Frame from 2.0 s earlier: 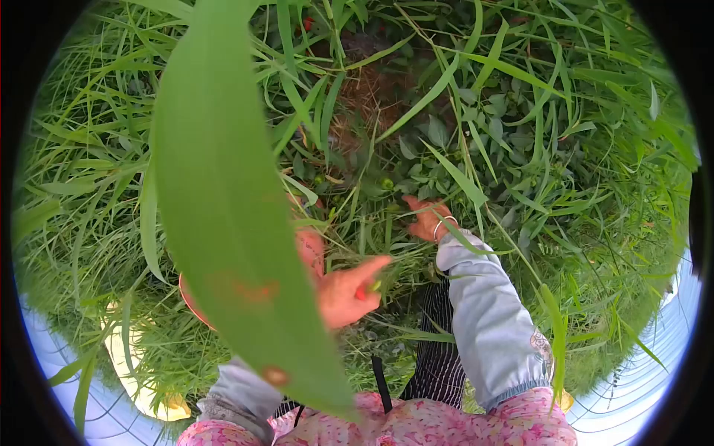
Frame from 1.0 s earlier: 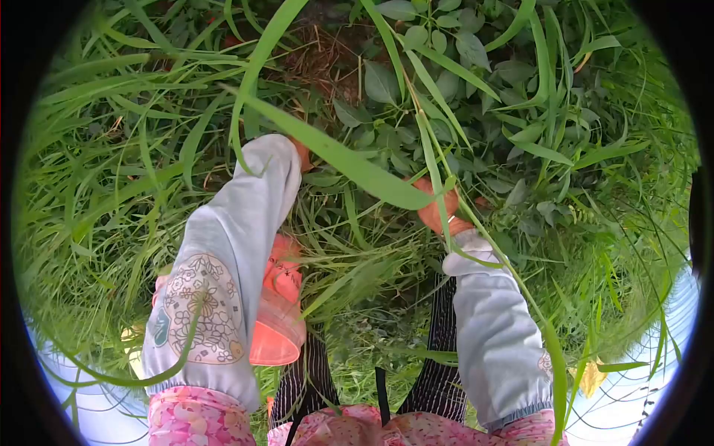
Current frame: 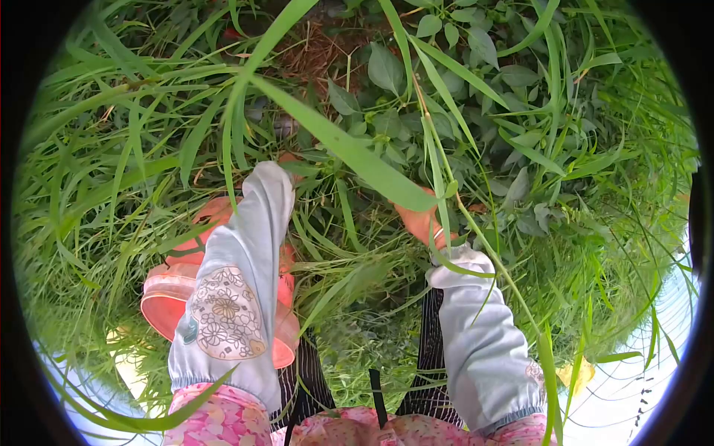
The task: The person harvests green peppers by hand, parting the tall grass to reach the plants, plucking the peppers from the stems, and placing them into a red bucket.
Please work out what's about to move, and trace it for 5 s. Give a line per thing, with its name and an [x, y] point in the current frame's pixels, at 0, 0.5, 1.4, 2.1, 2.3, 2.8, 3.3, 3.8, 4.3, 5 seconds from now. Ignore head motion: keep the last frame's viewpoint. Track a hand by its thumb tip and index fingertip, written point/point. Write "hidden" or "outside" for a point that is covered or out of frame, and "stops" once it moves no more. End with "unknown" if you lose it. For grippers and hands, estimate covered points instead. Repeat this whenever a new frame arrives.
slender green pepper: hidden hidden [318, 239] [296, 286] [289, 302] [270, 344] hidden hidden hidden hidden
left hand: [300, 164]/[296, 160] [298, 152]/[299, 145] [338, 219]/[331, 215] [350, 159]/[345, 145] [342, 184]/[339, 169] [263, 365]/[267, 342] [427, 297]/[445, 275] [321, 63]/[333, 32] [333, 127]/[338, 109] [419, 223]/[434, 197]
right hand: [418, 183]/[402, 184] [386, 212]/[383, 187] [386, 203]/[379, 185] [442, 195]/[439, 155] [480, 166]/[469, 137] [517, 159]/[504, 138] [456, 190]/[458, 165] [459, 191]/[458, 167] [441, 171]/[434, 153] [412, 230]/[408, 210]

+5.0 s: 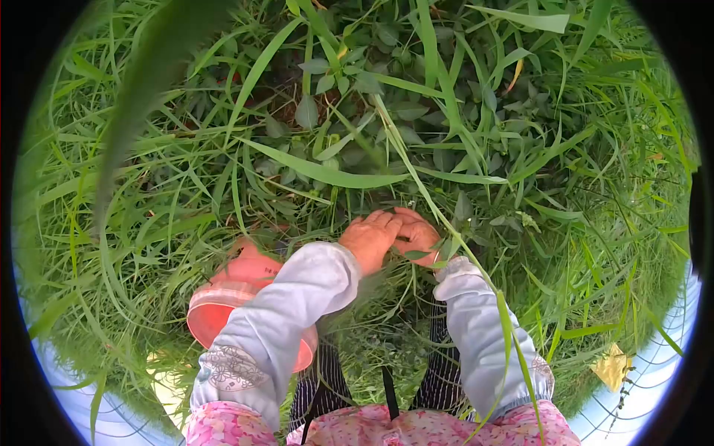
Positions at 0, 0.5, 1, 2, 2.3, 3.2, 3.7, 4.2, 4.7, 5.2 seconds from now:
small green pepper: hidden hidden hidden [411, 162] [394, 173] hidden hidden hidden hidden hidden
left hand: [388, 242]/[399, 219] [364, 256]/[362, 247] [354, 275]/[355, 257] [408, 186]/[394, 165] [403, 211]/[391, 210] [282, 383]/[288, 372] [563, 188]/[574, 178] [419, 170]/[426, 153] [416, 270]/[416, 252] [409, 292]/[413, 271]
right hand: [390, 248]/[385, 232] [352, 174]/[350, 160] [328, 104]/[321, 102] [411, 122]/[396, 121] [397, 130]/[385, 127] [519, 171]/[513, 158] [489, 221]/[485, 200] [503, 309]/[496, 299] [527, 260]/[519, 251] [465, 237]/[453, 222]

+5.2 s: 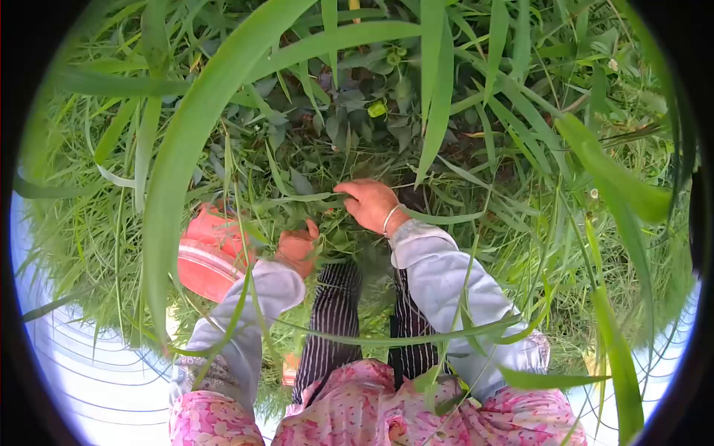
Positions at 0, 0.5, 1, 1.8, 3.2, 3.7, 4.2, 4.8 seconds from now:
left hand: [308, 249]/[315, 231] [337, 203]/[331, 191] [336, 231]/[327, 217] [343, 268]/[337, 256] [323, 232]/[324, 225] [302, 229]/[300, 226] [306, 227]/[303, 223] [293, 194]/[302, 179]
right hand: [354, 204]/[342, 189] [368, 245]/[353, 232] [366, 242]/[353, 223] [345, 265]/[337, 230] [419, 193]/[411, 191] [382, 204]/[384, 195] [368, 211]/[372, 189] [357, 226]/[354, 211]

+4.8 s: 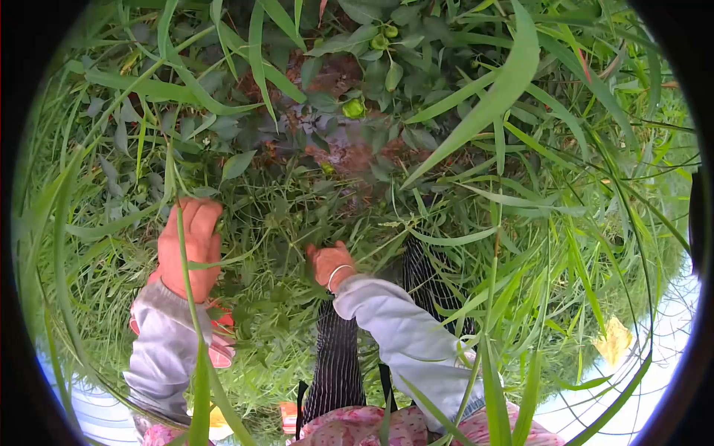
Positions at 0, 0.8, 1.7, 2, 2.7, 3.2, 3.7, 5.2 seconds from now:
dark green pepper: hidden hidden hidden hidden [335, 128] [363, 188] hidden [343, 187]
left hand: [213, 233]/[220, 211] [332, 185]/[340, 171] [334, 232]/[334, 218] [314, 233]/[314, 222] [351, 122]/[347, 115] [377, 191]/[379, 193] [339, 197]/[332, 194] [350, 190]/[344, 182]
right hand: [319, 265]/[313, 247] [344, 245]/[339, 222] [445, 171]/[452, 162] [439, 198]/[449, 193] [467, 170]/[455, 168] [380, 203]/[373, 201] [369, 211]/[372, 200] [344, 219]/[349, 223]

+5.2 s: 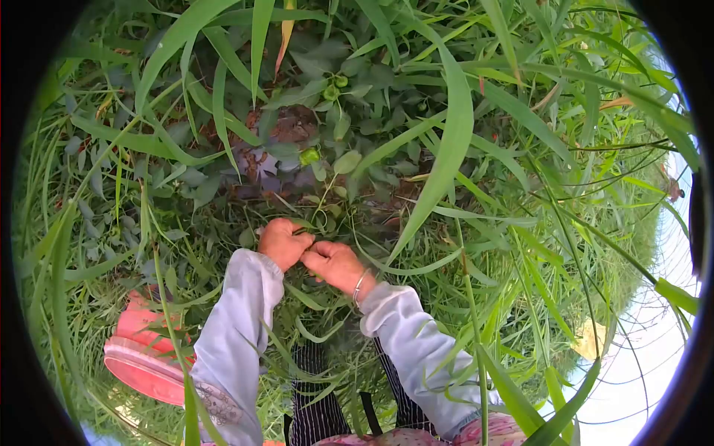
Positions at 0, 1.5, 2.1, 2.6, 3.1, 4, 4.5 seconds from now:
bunch of green peppers: hidden hidden [389, 200] [392, 186] [374, 200] stops
left hand: [307, 233]/[301, 226] [358, 199]/[354, 183] [318, 172]/[317, 169] [318, 161]/[312, 155] [321, 160]/[315, 155] [308, 156]/[299, 147] [317, 168]/[311, 158]
right hand: [302, 262]/[308, 265] [361, 166]/[371, 154] [374, 186]/[372, 183] [386, 165]/[388, 164] [367, 182]/[368, 181] [370, 161]/[371, 154] [364, 181]/[362, 178]

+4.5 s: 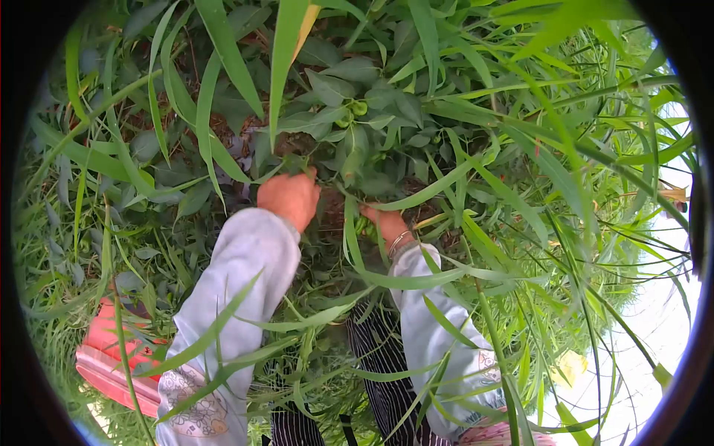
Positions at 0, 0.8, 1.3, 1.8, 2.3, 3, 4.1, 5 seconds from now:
plump light green pepper: hidden hidden [361, 197] [297, 280] hidden hidden hidden hidden
bunch of green peppers: [365, 227] [374, 244] [382, 256] [376, 344] outside outside hidden hidden
left hand: [314, 192]/[309, 179] [380, 165]/[369, 159] [383, 173]/[372, 172] [314, 254]/[317, 247] outside/[225, 436] outside outside/[371, 438] [186, 18]/outside
right hand: [361, 207]/[359, 203] [347, 214]/[342, 213] [379, 226]/[375, 220] [367, 324]/[359, 316] outside outside/[147, 433] [466, 141]/[466, 161] [528, 287]/[529, 273]

